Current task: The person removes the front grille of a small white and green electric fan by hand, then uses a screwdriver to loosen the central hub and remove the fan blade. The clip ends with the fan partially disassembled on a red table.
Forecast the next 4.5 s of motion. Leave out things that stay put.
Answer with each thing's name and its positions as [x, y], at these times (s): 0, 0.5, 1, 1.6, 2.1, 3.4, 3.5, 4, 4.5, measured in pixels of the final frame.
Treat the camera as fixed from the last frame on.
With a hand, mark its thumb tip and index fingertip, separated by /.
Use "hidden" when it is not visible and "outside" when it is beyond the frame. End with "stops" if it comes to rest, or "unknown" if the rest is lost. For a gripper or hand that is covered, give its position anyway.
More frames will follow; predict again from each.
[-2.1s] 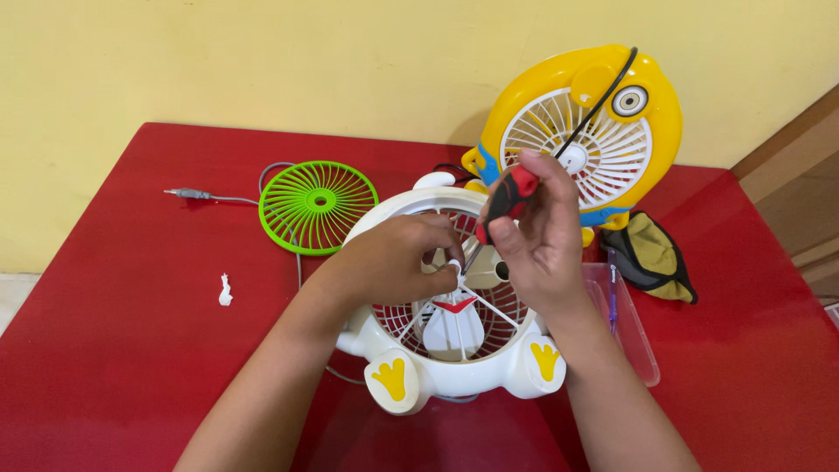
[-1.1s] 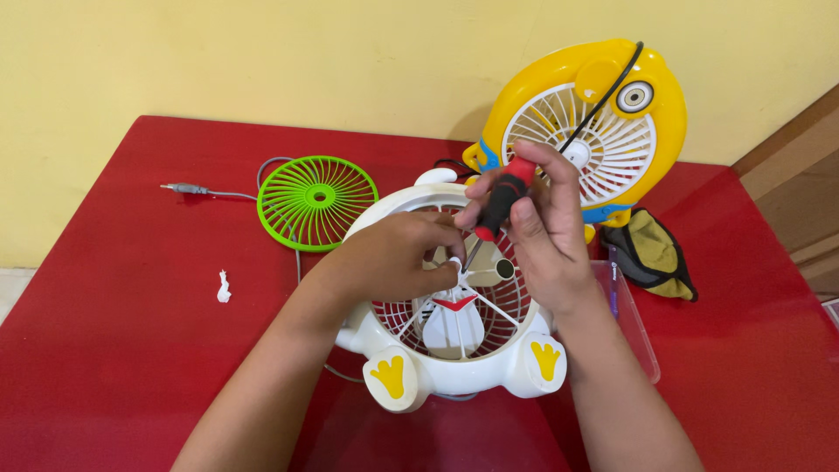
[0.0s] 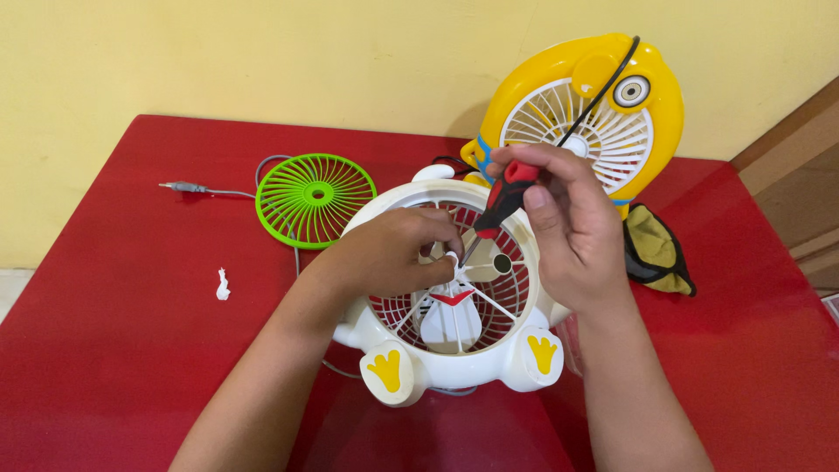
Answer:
red and black screwdriver: [499, 206] [496, 204] [497, 207] [491, 202] [498, 199] [472, 216] [470, 216] [462, 213] [453, 201]
left hand: [448, 271]/[456, 258] [450, 271]/[460, 257] [452, 270]/[462, 255] [454, 273]/[461, 254] [454, 275]/[462, 258] [445, 201]/[457, 215] [446, 201]/[461, 212] [432, 227]/[459, 209] [456, 225]/[481, 190]
right hand: [529, 196]/[521, 163] [511, 211]/[515, 165] [502, 199]/[516, 154] [514, 195]/[510, 155] [499, 208]/[528, 150] [489, 226]/[507, 186] [488, 228]/[506, 189] [467, 228]/[484, 182] [460, 243]/[469, 165]

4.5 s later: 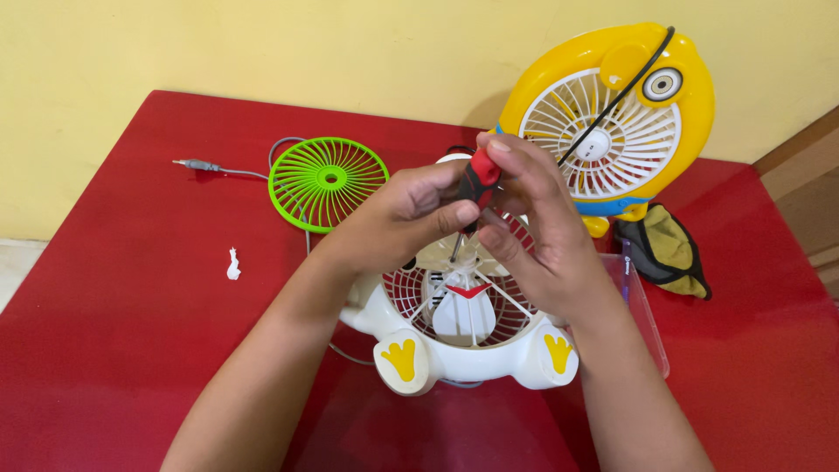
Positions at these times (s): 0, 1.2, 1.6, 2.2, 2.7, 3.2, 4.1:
red and black screwdriver: [475, 190] [480, 189] [478, 191] [454, 192] [463, 196] [458, 191] [470, 192]
left hand: [477, 215]/[503, 179] [512, 223]/[479, 123] [484, 173]/[506, 109] [496, 192]/[463, 141] [459, 175]/[496, 134] [492, 198]/[472, 151] [500, 206]/[494, 153]
right hand: [480, 233]/[495, 152] [469, 242]/[475, 163] [464, 239]/[462, 173] [448, 254]/[445, 225] [448, 246]/[449, 204] [451, 250]/[449, 221] [464, 229]/[452, 202]

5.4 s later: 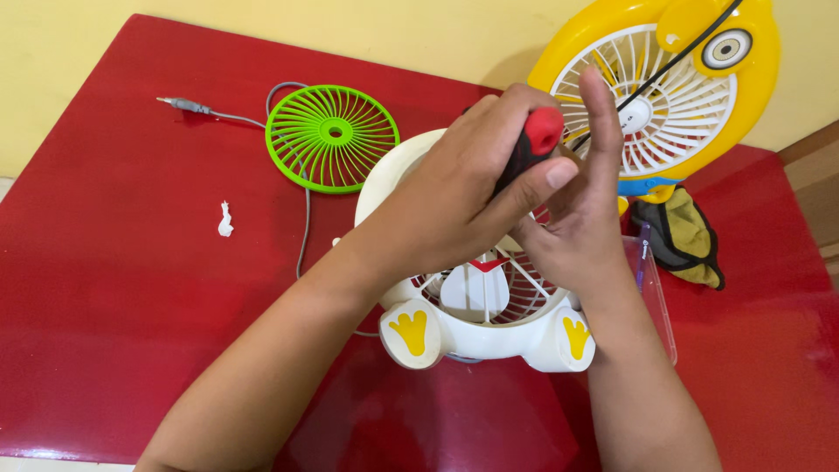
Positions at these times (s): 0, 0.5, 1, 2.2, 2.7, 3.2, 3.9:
red and black screwdriver: [522, 163] [539, 156] [533, 178] [512, 138] [482, 140] [512, 133] [500, 125]
left hand: [564, 176]/[549, 128] [546, 160]/[566, 108] [569, 198]/[557, 140] [531, 148]/[547, 102] [535, 130]/[500, 87] [521, 126]/[556, 106] [521, 133]/[521, 97]
right hand: [492, 201]/[596, 78] [505, 204]/[586, 89] [493, 249]/[493, 218] [491, 237]/[491, 208] stops

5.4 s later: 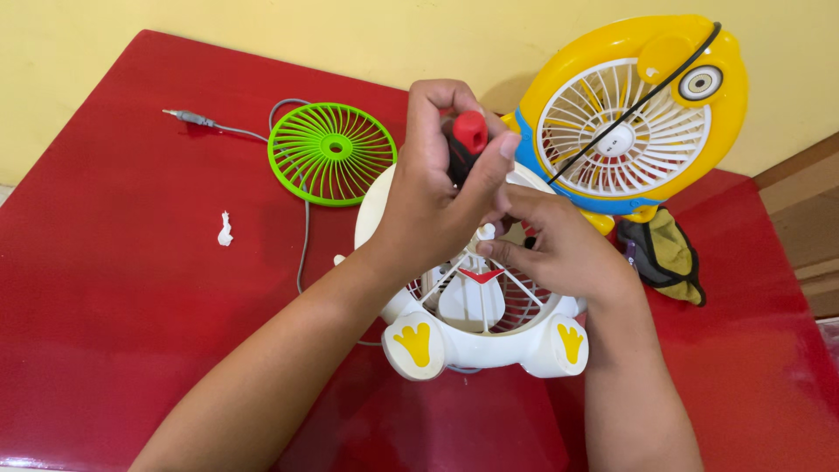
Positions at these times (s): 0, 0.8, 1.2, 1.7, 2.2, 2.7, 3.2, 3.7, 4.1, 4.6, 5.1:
red and black screwdriver: [465, 157] [476, 145] [475, 155] [479, 155] [479, 158] [487, 161] [496, 161] [503, 172] [504, 167] [521, 175] [487, 163]
left hand: [508, 141]/[476, 116] [511, 145]/[498, 95] [520, 153]/[493, 110] [516, 156]/[498, 112] [520, 157]/[497, 111] [526, 164]/[499, 116] [530, 164]/[515, 126] [489, 146]/[533, 158] [496, 157]/[528, 153] [557, 202]/[527, 141] [552, 191]/[517, 148]

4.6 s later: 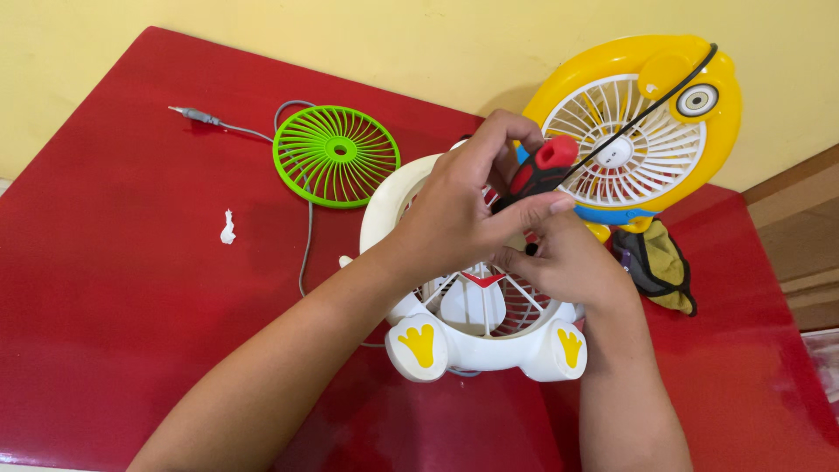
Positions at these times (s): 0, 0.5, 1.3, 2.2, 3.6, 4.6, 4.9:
red and black screwdriver: [530, 181] [497, 169] [535, 193] [577, 184] hidden hidden hidden
white duck-shaped fan: [475, 265] [475, 265] [494, 269] [479, 266] [432, 241] [445, 243] [448, 245]
left hand: [564, 209]/[537, 149] [560, 198]/[527, 155] [564, 236]/[533, 166] [503, 252]/[503, 233] [438, 226]/[440, 213] [450, 228]/[453, 218] [454, 234]/[456, 222]
right hand: [497, 259]/[491, 221] [490, 251]/[493, 236] [525, 218]/[552, 170] [546, 205]/[566, 178] [510, 241]/[533, 213] [493, 253]/[493, 237] [525, 269]/[521, 232]

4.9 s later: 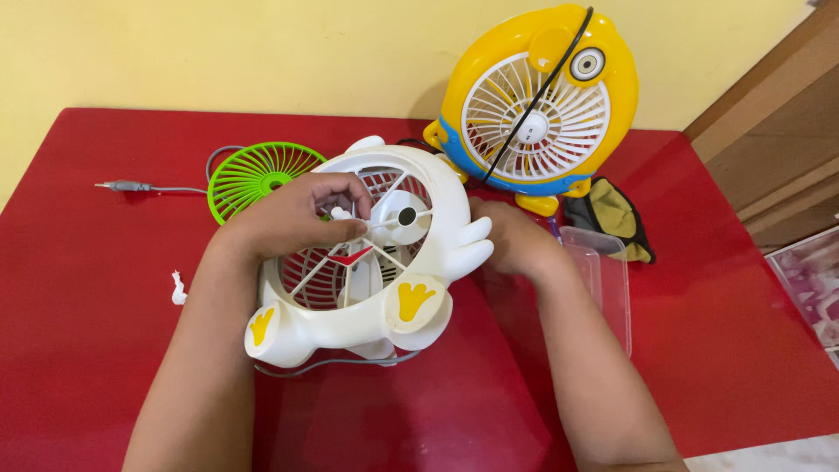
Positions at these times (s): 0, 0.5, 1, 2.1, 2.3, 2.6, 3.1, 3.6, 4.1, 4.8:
red and black screwdriver: hidden [555, 206] [573, 238] [458, 145] [457, 152] [450, 154] [436, 156] [421, 153] [417, 160] [416, 159]
white duck-shaped fan: [366, 246] [386, 254] [395, 251] [384, 254] [382, 254] [378, 249] [380, 252] stops
clear plastic container: [598, 287] [583, 298] [585, 300] [574, 303] stops
left hand: [364, 235]/[366, 223] [387, 242]/[387, 230] [394, 242]/[391, 228] [381, 254]/[383, 225] [381, 253]/[381, 224] [383, 245]/[376, 218] [382, 244]/[375, 222] [383, 247]/[382, 222] stops
right hand: [463, 253]/[454, 218] [560, 228]/[555, 210] [558, 253]/[558, 240] [458, 126]/[464, 114] [458, 130]/[466, 120] [448, 137]/[456, 125] [427, 150]/[439, 115] [427, 152]/[436, 97] [430, 155]/[428, 101] [423, 156]/[438, 98]

